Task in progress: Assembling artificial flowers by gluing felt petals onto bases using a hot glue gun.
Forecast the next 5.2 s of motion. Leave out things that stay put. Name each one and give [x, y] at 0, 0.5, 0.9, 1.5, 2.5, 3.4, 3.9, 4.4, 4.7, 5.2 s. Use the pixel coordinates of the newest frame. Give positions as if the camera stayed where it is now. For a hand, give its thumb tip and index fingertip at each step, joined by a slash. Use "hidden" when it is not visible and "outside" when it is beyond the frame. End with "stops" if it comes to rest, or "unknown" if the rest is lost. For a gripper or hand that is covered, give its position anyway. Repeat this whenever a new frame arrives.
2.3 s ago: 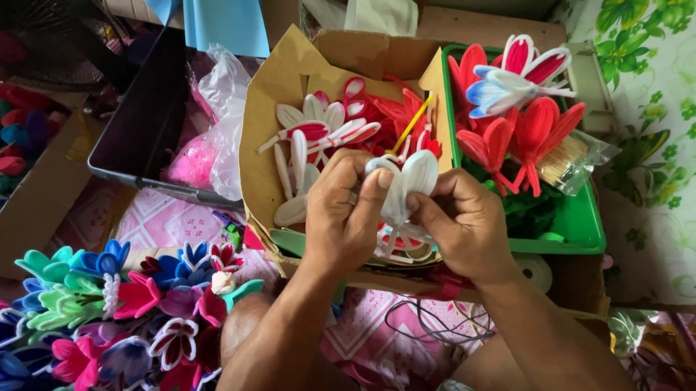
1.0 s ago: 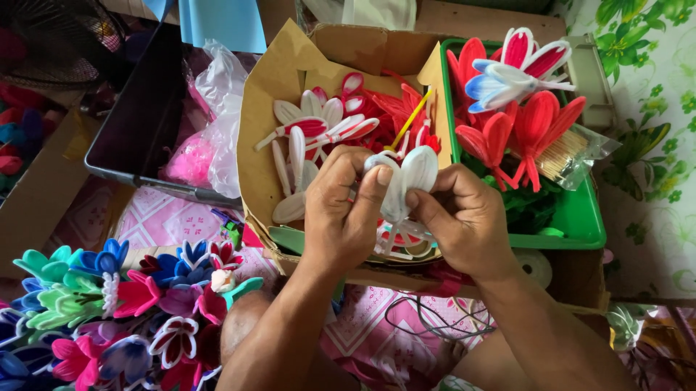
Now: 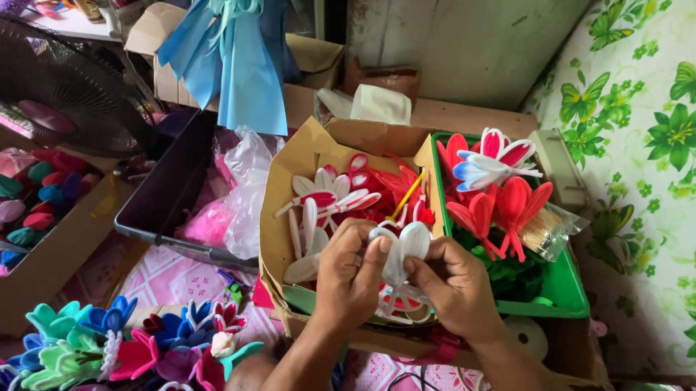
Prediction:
white and teal felt flower: [398, 256] [397, 256] [398, 257] [398, 256] [371, 277] [409, 306] [448, 284] [429, 285] [421, 270] [419, 323]
pink hot glue gun: [597, 328] [597, 328] [597, 328] [597, 328] [597, 328] [597, 328] [597, 328] [589, 302] [586, 291] outside
left hand: [385, 243]/[383, 246] [383, 243]/[384, 246] [383, 243]/[382, 248] [383, 241]/[381, 246] [335, 247]/[345, 244] [387, 276]/[402, 256] [413, 308]/[423, 296] [374, 267]/[392, 256] [370, 258]/[382, 248] [383, 270]/[399, 268]
right hand: [410, 270]/[414, 268] [411, 269]/[415, 267] [410, 270]/[414, 268] [413, 269]/[413, 260] [442, 283]/[425, 259] [452, 325]/[444, 290] [502, 326]/[509, 286] [583, 324]/[569, 284] [591, 311]/[582, 297] outside/[572, 362]

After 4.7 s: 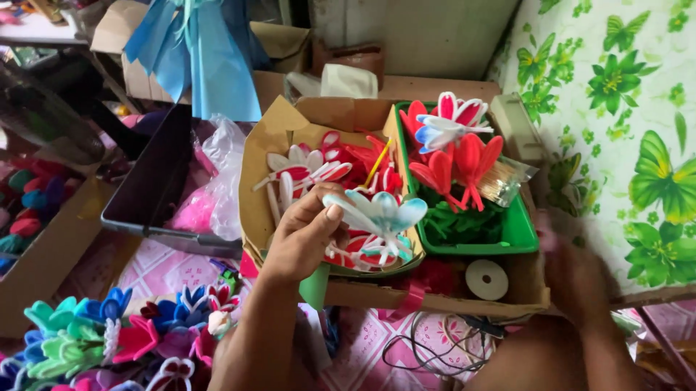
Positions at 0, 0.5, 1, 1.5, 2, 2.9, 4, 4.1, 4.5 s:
white and teal felt flower: [381, 217] [380, 262] [372, 281] [366, 284] [369, 285] [367, 287] stops
pink hot glue gun: [547, 239] [553, 321] [482, 314] [478, 310] [480, 314] [481, 310] [481, 317] [485, 314] [478, 322]
left hand: [334, 210]/[345, 202] [345, 218]/[361, 217] [349, 236]/[364, 244] [352, 238]/[364, 250] [355, 240]/[366, 255] [353, 244]/[363, 259] stops
right hand: [551, 255]/[543, 244] [530, 340]/[517, 286] [454, 337]/[458, 292] [452, 339]/[457, 290] [452, 339]/[459, 293] [456, 341]/[459, 289] [452, 341]/[460, 295] [456, 341]/[463, 291] [452, 352]/[457, 305]

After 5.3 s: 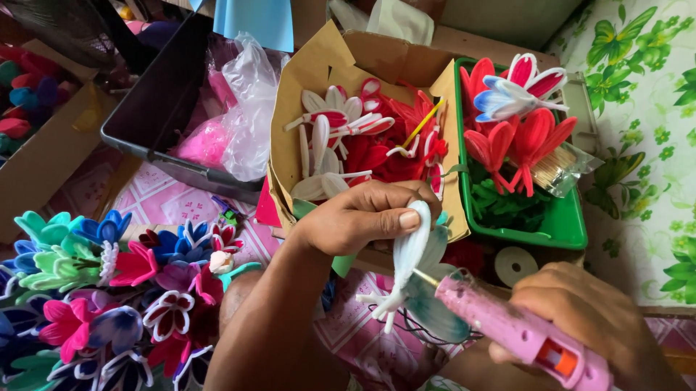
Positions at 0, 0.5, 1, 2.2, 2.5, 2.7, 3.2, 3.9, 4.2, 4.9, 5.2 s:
pink hot glue gun: [520, 331] [507, 336] [507, 337] [507, 335] [517, 328] [510, 336] [529, 322] [537, 317] [534, 321] [540, 324] [601, 335]
left hand: [413, 221]/[423, 236] [411, 219]/[420, 238] [410, 218]/[422, 234] [412, 217]/[422, 233] [411, 218]/[420, 234] [412, 218]/[421, 234] [413, 221]/[422, 238] [414, 227]/[416, 247] [412, 228]/[415, 248] [416, 228]/[416, 248] [411, 217]/[421, 231]
right hand: [488, 355]/[511, 313] [485, 361]/[501, 314] [483, 361]/[501, 318] [482, 361]/[501, 318] [490, 355]/[511, 312] [487, 367]/[506, 321] [494, 344]/[521, 299] [502, 344]/[526, 295] [500, 346]/[523, 299] [505, 348]/[529, 300] [572, 375]/[567, 344]

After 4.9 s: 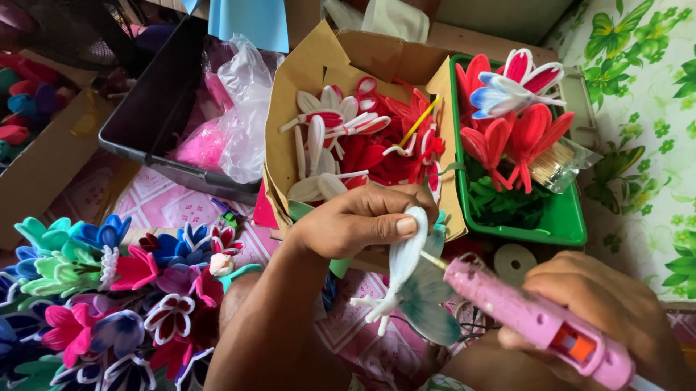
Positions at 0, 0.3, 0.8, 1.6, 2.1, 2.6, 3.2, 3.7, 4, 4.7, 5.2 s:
white and teal felt flower: [416, 277] [418, 266] [445, 242] [446, 233] [461, 239] [464, 243] [466, 256] [460, 237] [457, 237] [451, 230] [448, 229]
pink hot glue gun: [535, 319] [598, 328] [605, 307] [616, 274] hidden hidden hidden hidden hidden hidden hidden
left hand: [408, 226]/[410, 246] [404, 215]/[415, 229] [398, 187]/[422, 187] [408, 192]/[436, 192] [423, 239]/[430, 231] [417, 264]/[426, 248] [435, 273]/[444, 266] [439, 253]/[443, 249] [434, 248]/[437, 245] [431, 237]/[431, 234] [427, 238]/[425, 232]
right hand: [502, 344]/[525, 295] [570, 369]/[565, 338] [571, 246]/[560, 247] [485, 264]/[482, 234] [489, 268]/[481, 207] [507, 288]/[505, 236] [493, 286]/[496, 247] [484, 272]/[484, 229] [480, 270]/[478, 233] [465, 257]/[472, 217] [458, 257]/[470, 219]

